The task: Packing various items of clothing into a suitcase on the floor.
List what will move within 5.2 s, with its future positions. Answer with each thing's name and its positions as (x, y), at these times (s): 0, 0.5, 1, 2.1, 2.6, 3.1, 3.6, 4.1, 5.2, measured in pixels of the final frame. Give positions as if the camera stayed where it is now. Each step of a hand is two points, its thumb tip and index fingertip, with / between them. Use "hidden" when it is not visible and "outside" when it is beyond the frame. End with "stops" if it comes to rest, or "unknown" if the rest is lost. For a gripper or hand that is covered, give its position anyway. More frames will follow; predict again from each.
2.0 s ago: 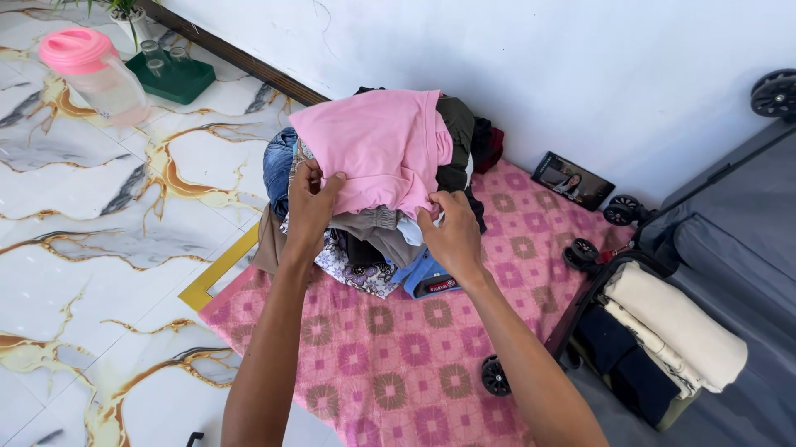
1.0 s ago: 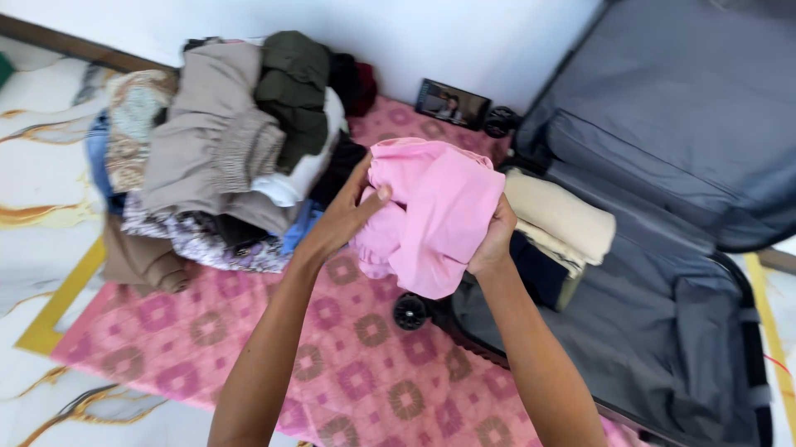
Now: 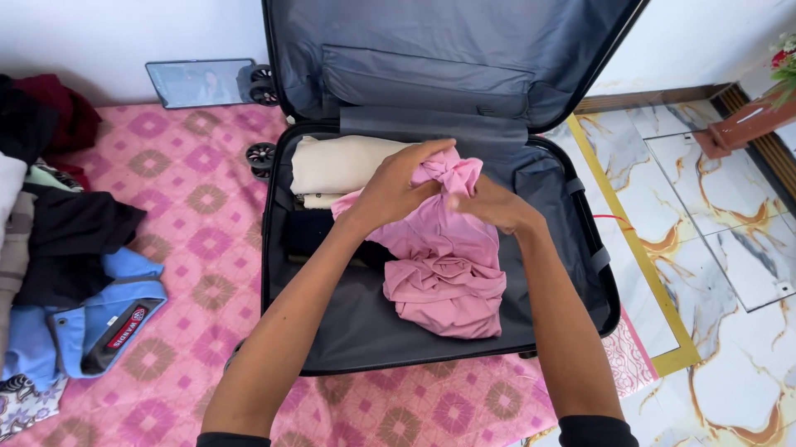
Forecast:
pink shirt: (442, 242) (457, 219) (494, 193) (449, 219) (433, 233) (434, 246) (438, 235) (437, 210) (436, 206)
left hand: (441, 186)/(450, 140) (409, 147)/(390, 106) (450, 241)/(440, 227) (406, 214)/(426, 201) (406, 219)/(410, 207) (396, 216)/(403, 210) (391, 212)/(402, 187) (337, 149)/(367, 138) (328, 141)/(337, 131)
right hand: (450, 202)/(444, 175) (479, 172)/(478, 154) (536, 148)/(516, 137) (515, 195)/(565, 157) (481, 220)/(474, 172) (490, 224)/(512, 212) (539, 179)/(549, 195) (564, 165)/(563, 173) (570, 151)/(548, 170)

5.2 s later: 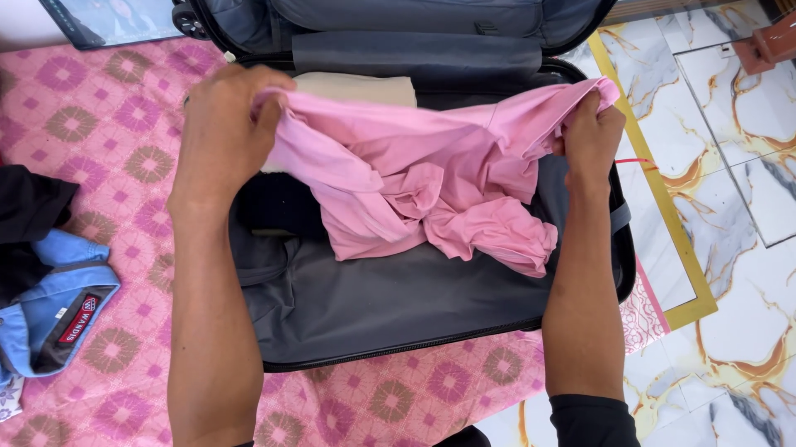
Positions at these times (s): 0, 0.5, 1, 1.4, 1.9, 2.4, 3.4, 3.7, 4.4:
pink shirt: (425, 171) (417, 155) (412, 145) (396, 156) (394, 153) (397, 177) (392, 167) stops
left hand: (276, 97)/(287, 83) (276, 80)/(280, 57) (375, 211)/(393, 191) (290, 268)/(294, 260) (371, 242)/(365, 205) (332, 271)/(336, 275) (481, 234)/(472, 227) (511, 271)/(483, 233) (473, 253)/(472, 205)
right hand: (594, 88)/(564, 114) (560, 75)/(600, 25) (474, 242)/(460, 201) (503, 267)/(500, 221) (485, 276)/(490, 239) (528, 268)/(520, 265) (506, 286)/(519, 226) (540, 259)/(526, 233) (544, 218)/(542, 213)

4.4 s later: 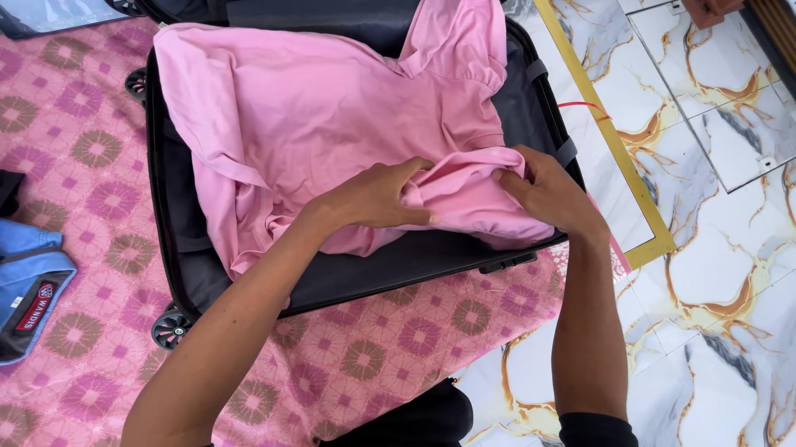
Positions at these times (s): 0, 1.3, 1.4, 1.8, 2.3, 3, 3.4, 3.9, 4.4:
pink shirt: (348, 137) (342, 143) (338, 145) (339, 150) (337, 140) (329, 139) (332, 136) (329, 140) (322, 142)
left hand: (428, 214)/(427, 169) (240, 233)/(232, 229) (234, 224)/(228, 222) (245, 229)/(250, 218) (246, 256)/(232, 228) (263, 254)/(224, 191) (242, 240)/(215, 157) (156, 195)/(170, 179) (211, 225)/(201, 180)
right hand: (495, 176)/(495, 172) (352, 211)/(349, 205) (349, 206)/(353, 203) (361, 202)/(355, 198) (374, 188)/(370, 180) (245, 219)/(286, 199) (253, 185)/(289, 196) (261, 202)/(272, 171) (229, 228)/(231, 152)

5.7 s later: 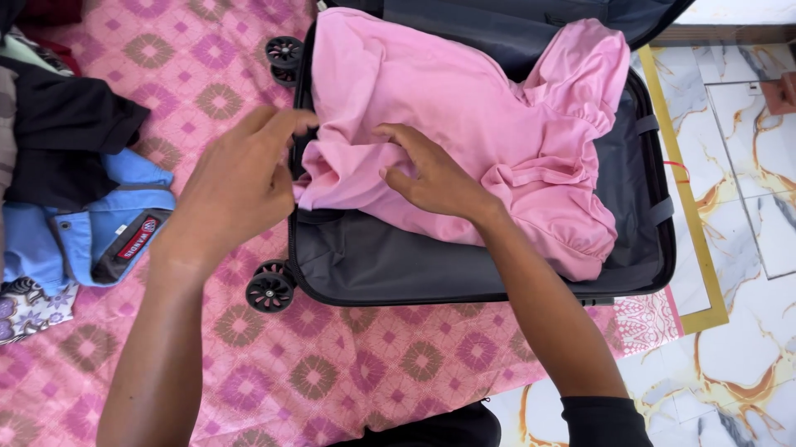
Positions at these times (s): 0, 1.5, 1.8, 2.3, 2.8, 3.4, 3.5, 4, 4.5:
pink shirt: (470, 139) (455, 137) (457, 130) (455, 130) (463, 130) (471, 139) (468, 140) (478, 125) (467, 132)
left hand: (281, 179)/(323, 129) (525, 184)/(514, 176) (527, 190)/(521, 176) (513, 172)/(501, 168) (471, 188)/(468, 168) (403, 174)/(384, 149) (394, 175)/(378, 145) (369, 163)/(354, 158) (355, 197)/(334, 134)
right hand: (385, 173)/(375, 133) (590, 177)/(600, 152) (633, 169)/(647, 146) (625, 155)/(640, 135) (550, 150)/(549, 131) (492, 183)/(495, 176) (493, 179)/(499, 173) (434, 191)/(430, 139) (368, 158)/(361, 166)

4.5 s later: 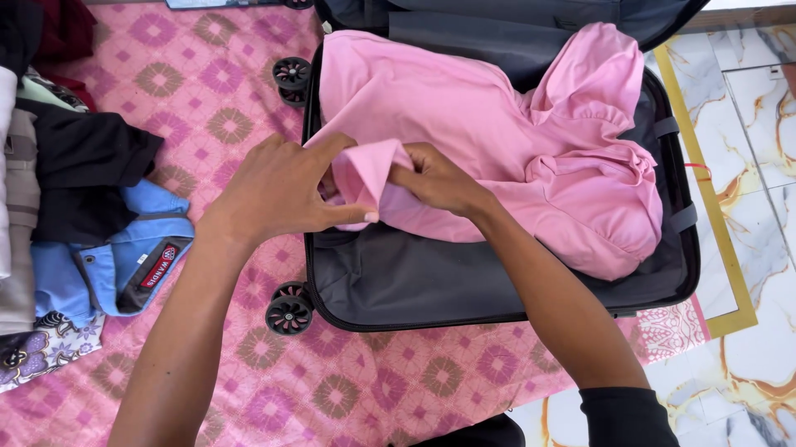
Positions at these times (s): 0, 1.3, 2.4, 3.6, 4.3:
left hand: (373, 216)/(350, 152) (327, 199)/(359, 146) (468, 183)/(465, 181) (537, 167)/(541, 159) (563, 154)/(533, 169)
right hand: (384, 171)/(377, 178) (402, 141)/(384, 148) (519, 194)/(520, 176) (623, 189)/(659, 159) (672, 163)/(661, 163)

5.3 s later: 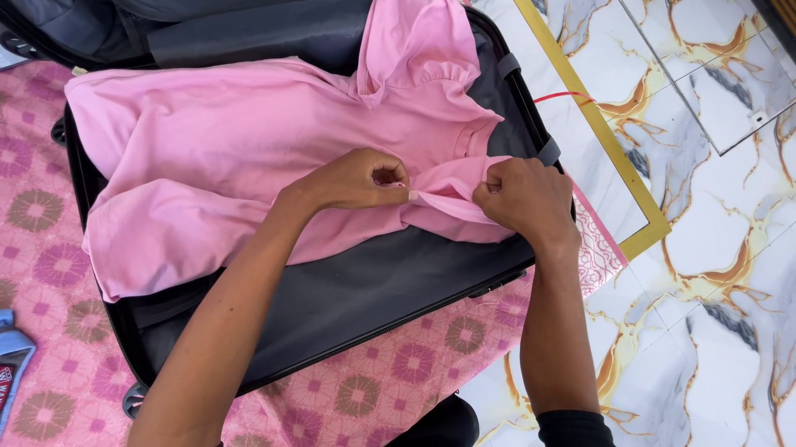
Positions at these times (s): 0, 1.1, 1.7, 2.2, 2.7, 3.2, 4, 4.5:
pink shirt: (298, 155) (295, 155) (300, 150) (326, 155) (315, 163) (307, 170) (318, 201) (320, 195)
left hand: (407, 198)/(397, 195) (389, 210)/(392, 200) (397, 192)/(399, 179) (282, 101)/(286, 87) (205, 98)/(206, 66) (213, 105)/(214, 89) (228, 192)/(224, 173) (102, 158)/(96, 125)
right hand: (485, 186)/(500, 201) (495, 203)/(484, 199) (435, 191)/(437, 182) (406, 94)/(388, 63) (377, 97)/(381, 92) (418, 88)/(425, 79) (433, 168)/(441, 161) (399, 137)/(394, 130)

